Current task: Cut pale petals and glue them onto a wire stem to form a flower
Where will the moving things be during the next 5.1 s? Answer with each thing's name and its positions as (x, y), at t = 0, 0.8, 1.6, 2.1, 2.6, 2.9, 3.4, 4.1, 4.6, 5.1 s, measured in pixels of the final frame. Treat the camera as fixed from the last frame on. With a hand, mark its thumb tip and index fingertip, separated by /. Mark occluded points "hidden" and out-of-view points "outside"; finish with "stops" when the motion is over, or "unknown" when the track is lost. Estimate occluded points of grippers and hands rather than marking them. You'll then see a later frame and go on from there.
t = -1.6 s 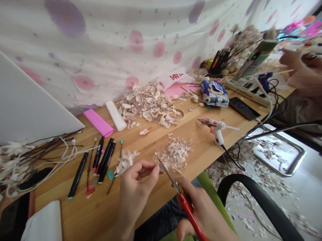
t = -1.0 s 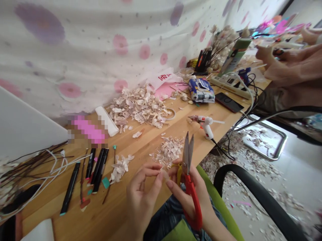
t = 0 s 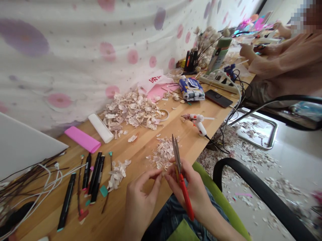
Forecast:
red and yellow scissors: (182, 179) (169, 186) (168, 188) (169, 188) (169, 188) (169, 188) (170, 186) (170, 188) (168, 189) (179, 177)
small pale petal: (164, 173) (149, 170) (148, 173) (148, 172) (147, 174) (147, 170) (148, 175) (149, 170) (151, 169) (153, 170)
left hand: (161, 175)/(163, 174) (147, 169)/(147, 174) (145, 171)/(145, 173) (146, 170)/(147, 176) (147, 172)/(147, 177) (146, 170)/(146, 176) (147, 173)/(148, 178) (148, 170)/(148, 176) (150, 170)/(150, 174) (153, 168)/(154, 172)
right hand: (167, 175)/(168, 164) (152, 227)/(160, 170) (150, 219)/(160, 182) (149, 235)/(160, 175) (150, 228)/(160, 178) (151, 221)/(161, 182) (153, 235)/(162, 175) (154, 234)/(159, 178) outside/(157, 178) (160, 185)/(165, 169)

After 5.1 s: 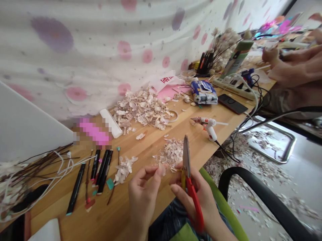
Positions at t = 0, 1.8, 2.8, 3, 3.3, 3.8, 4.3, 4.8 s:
red and yellow scissors: (189, 179) hidden (179, 187) (180, 186) (182, 181) (192, 167) (182, 180) (183, 188)
small pale petal: (162, 169) (160, 173) (164, 170) (164, 169) (160, 162) (172, 173) (176, 181) (165, 178)
left hand: (162, 167)/(162, 171) (156, 172)/(160, 176) (162, 168)/(166, 174) (162, 166)/(166, 170) (159, 161)/(164, 164) (167, 171)/(173, 170) (173, 179)/(176, 179) (164, 175)/(164, 182)

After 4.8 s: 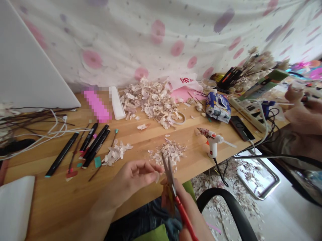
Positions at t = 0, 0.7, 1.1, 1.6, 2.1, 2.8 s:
red and yellow scissors: (175, 194) (172, 199) (174, 196) (195, 174) (203, 163) (208, 163)
small pale petal: (158, 177) (156, 178) (159, 177) (145, 160) hidden hidden
small pile of petal trimmings: (169, 153) (169, 153) (169, 153) (169, 153) (169, 153) (179, 152)
left hand: (159, 174)/(156, 181) (158, 184)/(162, 182) (160, 177)/(161, 178) (142, 158)/(144, 162) (153, 163)/(143, 147) (175, 168)/(169, 137)
right hand: (185, 233)/(157, 184) (150, 233)/(165, 184) (154, 233)/(165, 187) (224, 180)/(181, 177) (217, 157)/(198, 166) (218, 154)/(202, 164)

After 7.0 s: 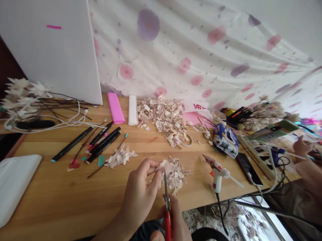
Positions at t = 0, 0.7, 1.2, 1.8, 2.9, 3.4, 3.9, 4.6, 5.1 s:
red and yellow scissors: hidden (169, 210) (169, 214) (168, 213) (172, 215) (172, 214) (171, 213) (168, 214) (163, 215)
pale papery petal: (164, 165) (164, 167) (165, 171) (165, 171) (162, 169) (164, 170) (165, 175) (161, 174) (156, 178)
left hand: (161, 168)/(161, 173) (166, 167)/(171, 163) (165, 172)/(169, 161) (163, 172)/(167, 160) (162, 171)/(161, 172) (163, 172)/(162, 173) (164, 173)/(162, 178) (162, 172)/(158, 179) (157, 178)/(153, 183)

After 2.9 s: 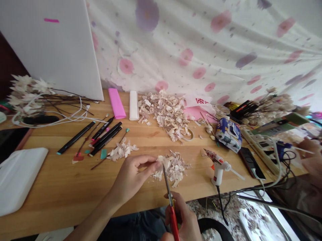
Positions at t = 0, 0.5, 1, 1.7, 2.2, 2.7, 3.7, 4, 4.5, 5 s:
red and yellow scissors: (172, 205) (172, 204) (171, 203) (168, 203) (163, 204) (162, 209) (170, 212) stops
pale papery petal: (162, 161) (164, 162) (166, 167) (161, 166) (156, 170) (145, 168) (168, 176) stops
left hand: (161, 163)/(161, 164) (163, 164)/(162, 165) (164, 165)/(162, 170) (162, 164)/(159, 170) (157, 170)/(154, 174) (146, 172)/(143, 176) (170, 180)/(167, 181) (168, 176)/(168, 179) (168, 176)/(165, 179) (168, 177)/(166, 181)
right hand: outside/(162, 198) (161, 237)/(161, 198) (158, 230)/(162, 193) (157, 233)/(159, 199) (160, 239)/(151, 202) outside/(149, 209) (162, 218)/(161, 193) outside/(161, 199) outside/(161, 198) outside/(160, 202)

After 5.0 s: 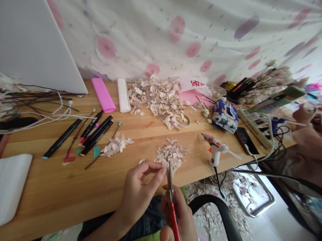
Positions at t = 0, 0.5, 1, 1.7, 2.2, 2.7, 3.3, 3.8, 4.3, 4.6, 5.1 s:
red and yellow scissors: (172, 202) (173, 201) (177, 201) (176, 201) (176, 199) (188, 191) (170, 200) stops
pale papery petal: (166, 166) (164, 166) (168, 171) (167, 173) (163, 169) (168, 177) (152, 163) (158, 169) (156, 169) (156, 169) (157, 166)
left hand: (165, 168)/(164, 172) (165, 165)/(162, 170) (169, 172)/(168, 175) (168, 173)/(166, 177) (164, 169)/(162, 174) (165, 179)/(169, 184) (152, 170)/(150, 176) (156, 175)/(155, 181) (156, 170)/(153, 176) (157, 169)/(154, 175) (159, 167)/(155, 172)
right hand: outside/(160, 190) outside/(162, 193) outside/(165, 188) outside/(165, 195) (172, 239)/(163, 195) (171, 183)/(180, 175) (163, 240)/(162, 184) outside/(158, 183) outside/(155, 195) outside/(157, 192) outside/(158, 195)

